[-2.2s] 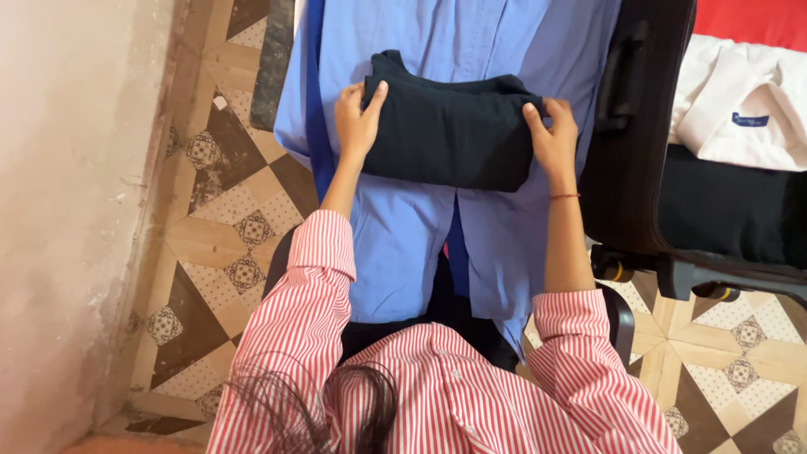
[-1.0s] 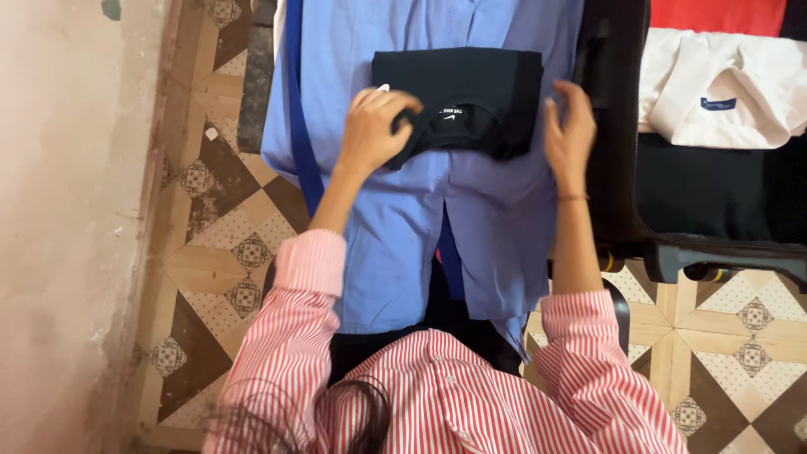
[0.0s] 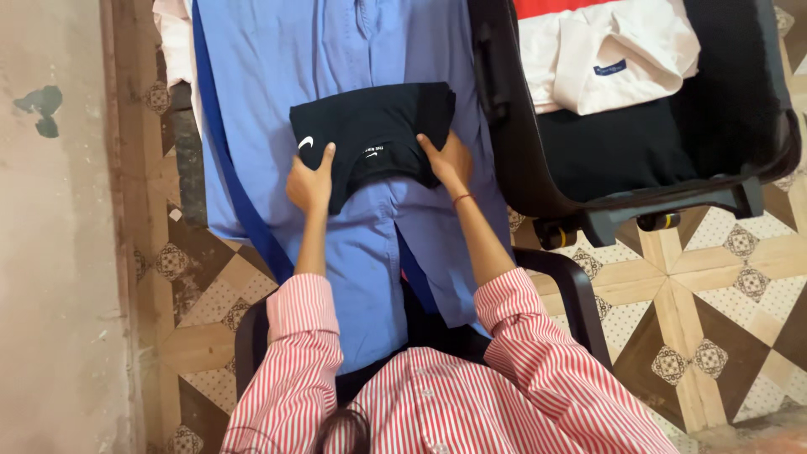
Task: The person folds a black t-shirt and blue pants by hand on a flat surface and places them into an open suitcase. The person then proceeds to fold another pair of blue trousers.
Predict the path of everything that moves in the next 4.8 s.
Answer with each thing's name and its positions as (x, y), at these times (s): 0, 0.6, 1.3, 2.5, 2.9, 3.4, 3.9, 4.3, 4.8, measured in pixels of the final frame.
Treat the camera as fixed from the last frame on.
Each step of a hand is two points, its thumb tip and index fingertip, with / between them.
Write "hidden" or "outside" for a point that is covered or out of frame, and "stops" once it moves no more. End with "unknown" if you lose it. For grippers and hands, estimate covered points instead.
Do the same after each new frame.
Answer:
black Nike t-shirt: (375, 136) (459, 89) outside outside outside stops
light blue trousers: (353, 195) (353, 195) (353, 195) (353, 195) (353, 195) (353, 195) (353, 140) (356, 146) (341, 142)
left hand: (335, 147)/(305, 158) (404, 81)/(398, 68) outside outside (473, 152)/(472, 105) (319, 189)/(278, 165) (297, 182)/(259, 168) (295, 180)/(262, 186) (254, 200)/(241, 203)
right hand: (421, 138)/(446, 133) (554, 109)/(580, 85) outside (612, 6)/outside (551, 91)/(552, 69) (407, 177)/(425, 171) (410, 199)/(405, 208) (395, 238)/(388, 235) (388, 275)/(387, 266)

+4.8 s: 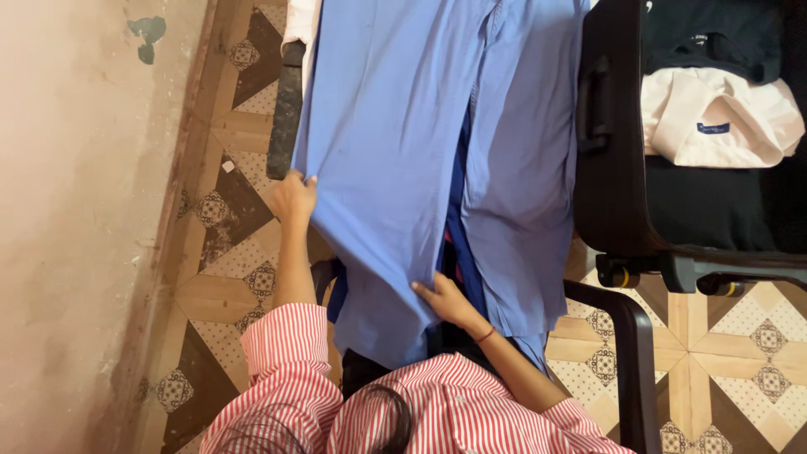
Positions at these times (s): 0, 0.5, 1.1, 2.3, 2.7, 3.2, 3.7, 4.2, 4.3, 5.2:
light blue trousers: (435, 139) (436, 130) (424, 134) (399, 105) (389, 121) (389, 137) (392, 134) (388, 140) (388, 137) (400, 123)
left hand: (312, 174)/(299, 174) (416, 196)/(409, 167) (455, 230)/(454, 219) (471, 243)/(476, 230) (475, 268)/(471, 272) (425, 201)/(405, 217) (399, 168)/(410, 176) (332, 154)/(340, 168) (334, 154)/(344, 165) (346, 152)/(341, 155)
right hand: (417, 280)/(417, 272) (546, 253)/(569, 243) (467, 268)/(470, 262) outside (336, 85)/(335, 66) (462, 173)/(469, 159) (437, 235)/(446, 230) (422, 173)/(422, 172) (438, 125)/(441, 123) (510, 42)/(526, 39)

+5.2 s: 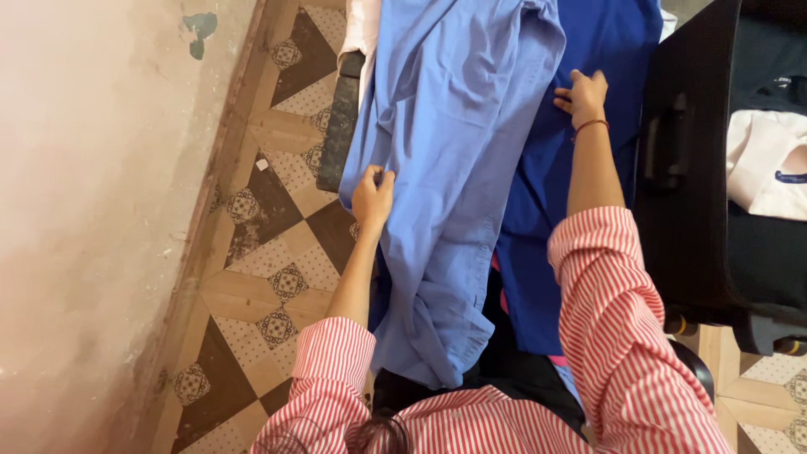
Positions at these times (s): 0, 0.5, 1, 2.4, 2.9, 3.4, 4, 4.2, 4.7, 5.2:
light blue trousers: (448, 145) (446, 138) (448, 142) (426, 172) (425, 179) (427, 206) (427, 230) (429, 225) (431, 275) (440, 296)
left hand: (390, 172)/(383, 173) (391, 183)/(381, 175) (391, 184)/(382, 180) (338, 181)/(330, 167) (352, 186)/(339, 184) (368, 201)/(349, 199) (366, 196)/(356, 202) (390, 212)/(357, 213) (372, 252)/(389, 228) (412, 335)/(398, 333)
right hand: (573, 71)/(588, 69) (505, 47)/(517, 50) (561, 55)/(555, 66) (480, 187)/(488, 196) (481, 232)/(488, 234) (453, 283)/(465, 280) (470, 281)/(472, 294) (430, 319)/(442, 308) (476, 314)/(455, 302) (462, 355)/(458, 337)

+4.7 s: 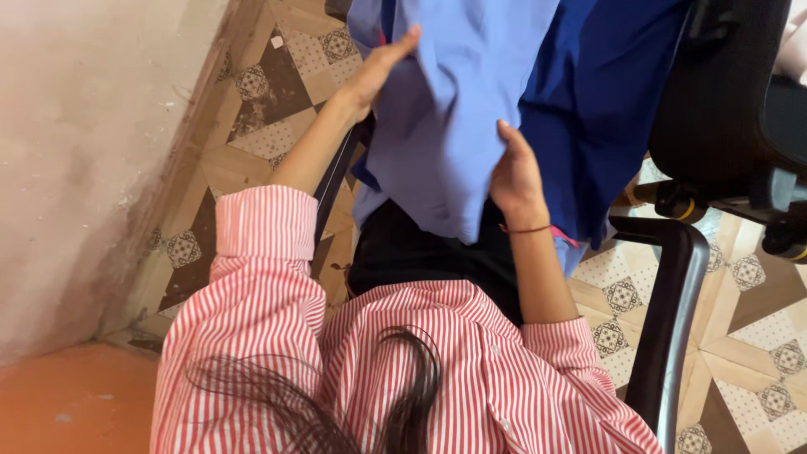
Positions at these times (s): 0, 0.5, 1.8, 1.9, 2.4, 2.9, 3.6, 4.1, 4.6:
light blue trousers: (460, 82) (473, 87) (448, 93) (449, 95) (438, 88) (440, 75) (469, 114) (461, 110) (462, 121)
left hand: (410, 30)/(424, 40) (437, 114)/(420, 130) (383, 95)/(371, 113) (367, 85)/(360, 108) (371, 100)/(363, 134) (399, 117)/(416, 117) (418, 118)/(438, 130) (421, 132)/(412, 161) (434, 159)/(420, 184)
right hand: (499, 125)/(478, 121) (480, 155)/(476, 149) (459, 196)/(456, 178) (471, 199)/(474, 179) (440, 189)/(432, 173) (459, 137)/(413, 131) (603, 149)/(580, 150) (593, 164)/(577, 176) (599, 157)/(581, 163)

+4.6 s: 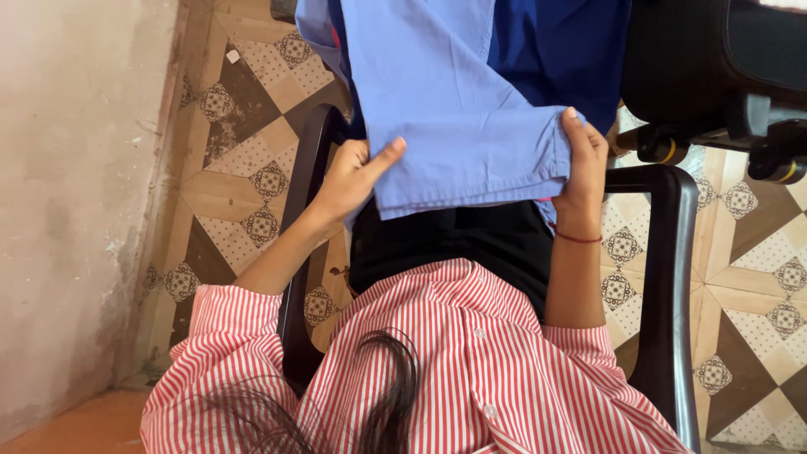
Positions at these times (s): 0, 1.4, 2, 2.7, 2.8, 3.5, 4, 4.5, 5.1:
light blue trousers: (435, 101) (445, 77) (445, 77) (457, 68) (455, 71) (444, 85) (441, 84) (436, 75) (427, 67)
left hand: (399, 147)/(392, 175) (427, 63)/(418, 22) outside (420, 4)/outside (420, 3)/outside (439, 62)/(424, 2) (376, 234)/(436, 185) (424, 213)/(442, 190) (415, 214)/(447, 193)
right hand: (571, 111)/(553, 121) (532, 75)/(547, 71) outside outside outside (493, 114)/(497, 108) (515, 160)/(521, 165) (501, 180)/(519, 198) (519, 188)/(518, 203)

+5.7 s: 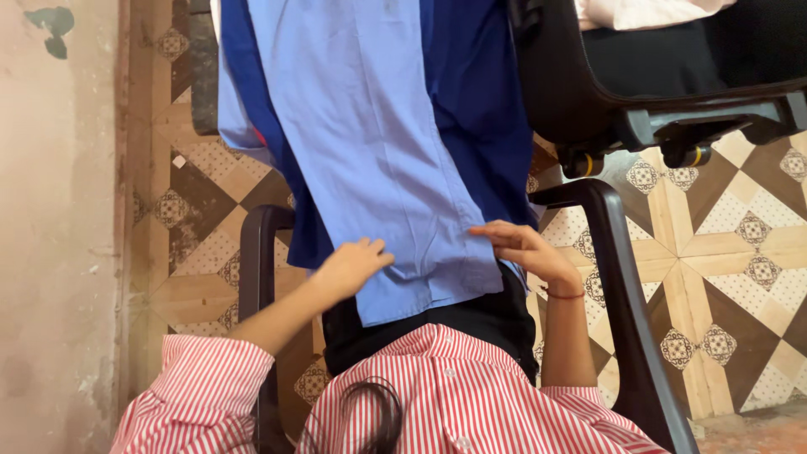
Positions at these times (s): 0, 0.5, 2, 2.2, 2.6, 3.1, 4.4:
light blue trousers: (372, 139) (377, 143) (389, 148) (391, 150) (391, 153) (388, 144) (381, 146)
left hand: (368, 269)/(390, 258) (368, 206)/(368, 177) (374, 243)/(365, 224) (365, 233)/(345, 204) (388, 268)/(352, 205) (377, 263)/(379, 252) (349, 217)/(361, 220)
right hand: (489, 254)/(472, 237) (489, 172)/(487, 157) (480, 185)/(482, 184) (489, 174)/(491, 171) (482, 181)/(495, 173) (472, 197)/(492, 173) (500, 196)/(493, 182)

